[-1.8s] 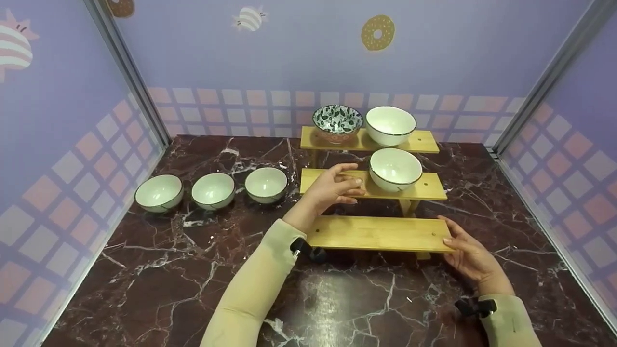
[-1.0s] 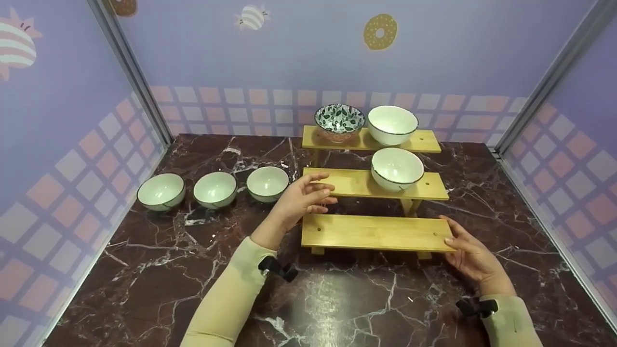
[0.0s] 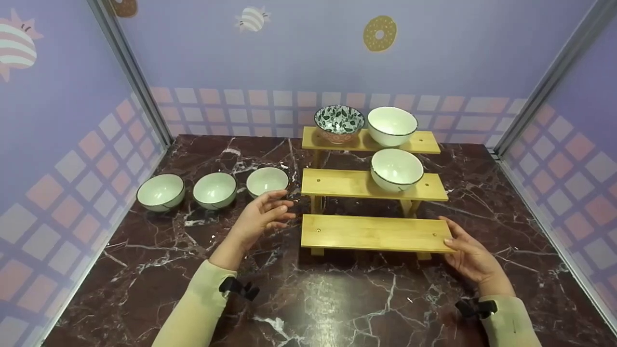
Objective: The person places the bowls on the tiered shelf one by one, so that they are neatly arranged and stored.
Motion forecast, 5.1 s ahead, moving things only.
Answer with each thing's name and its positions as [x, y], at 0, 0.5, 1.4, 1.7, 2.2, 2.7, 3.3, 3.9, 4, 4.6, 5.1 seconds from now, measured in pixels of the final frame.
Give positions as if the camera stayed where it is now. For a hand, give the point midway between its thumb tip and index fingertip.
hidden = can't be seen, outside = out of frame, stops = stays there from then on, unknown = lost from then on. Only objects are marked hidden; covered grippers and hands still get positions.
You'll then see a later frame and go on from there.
white bowl with dark rim: [161, 193] [161, 193] [161, 193] [161, 193] [161, 193] [161, 193] [160, 193] [161, 193] [162, 192] [182, 179] [209, 170]
left hand: [284, 196] [250, 199] [186, 199] [168, 203] [150, 199] [148, 192] [150, 191] [149, 191] [150, 190] [169, 177] [193, 168]

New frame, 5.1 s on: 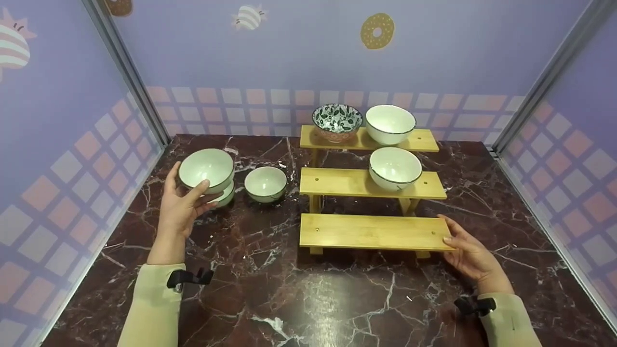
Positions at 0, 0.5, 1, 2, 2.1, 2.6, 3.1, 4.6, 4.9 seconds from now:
white bowl with dark rim: [206, 171] [237, 168] [268, 164] [315, 163] [319, 163] [337, 168] stops
left hand: [190, 168] [220, 163] [250, 158] [298, 154] [303, 154] [322, 157] [326, 158] [314, 166] [303, 168]

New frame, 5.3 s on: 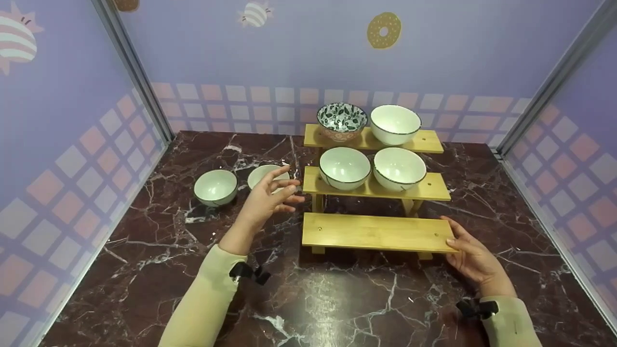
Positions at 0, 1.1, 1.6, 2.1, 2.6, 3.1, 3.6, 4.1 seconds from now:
left hand: [289, 172] [217, 176] [190, 182] [182, 187] [192, 187] [199, 184] stops

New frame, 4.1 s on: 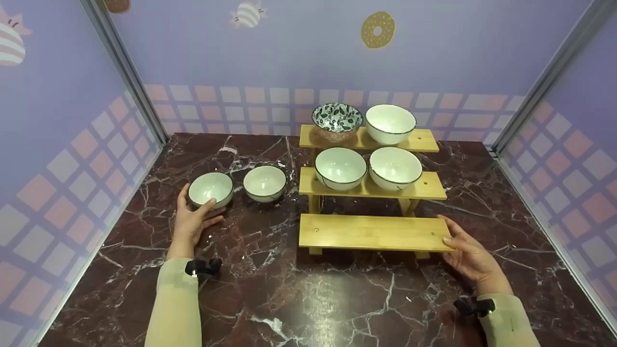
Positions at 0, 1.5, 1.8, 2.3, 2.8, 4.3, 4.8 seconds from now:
white bowl with dark rim: [210, 191] [217, 196] [228, 197] [249, 202] [271, 208] [358, 219] [385, 222]
left hand: [198, 188] [203, 192] [212, 194] [234, 196] [256, 200] [342, 207] [369, 209]

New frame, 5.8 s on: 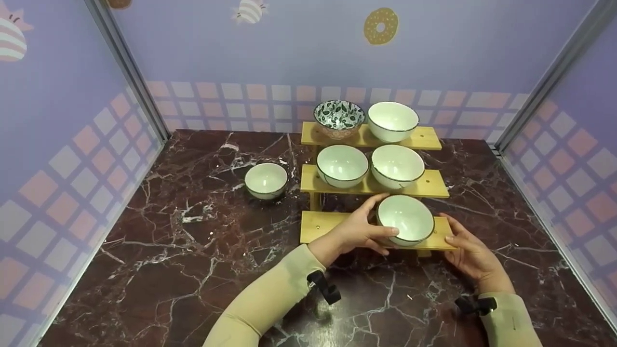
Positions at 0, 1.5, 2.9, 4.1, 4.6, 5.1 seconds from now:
left hand: [390, 208] [367, 216] [303, 217] [242, 181] [247, 177] [249, 176]

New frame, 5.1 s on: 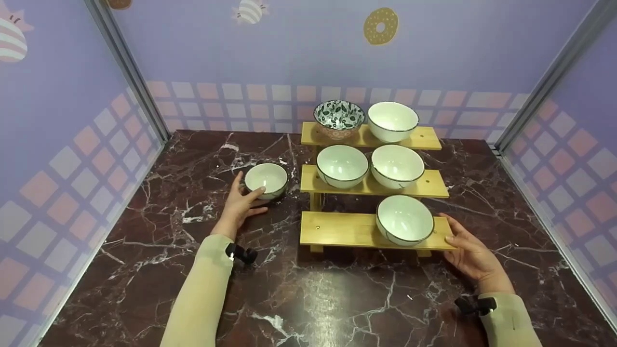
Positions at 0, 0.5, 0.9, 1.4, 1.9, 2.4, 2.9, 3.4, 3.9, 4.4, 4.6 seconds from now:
white bowl with dark rim: [265, 181] [265, 181] [266, 180] [264, 183] [261, 185] [258, 184] [261, 187] [270, 194] [290, 204] [312, 210] [319, 213]
left hand: [249, 176] [252, 177] [252, 177] [250, 179] [246, 181] [242, 181] [244, 183] [253, 189] [271, 195] [293, 200] [301, 202]

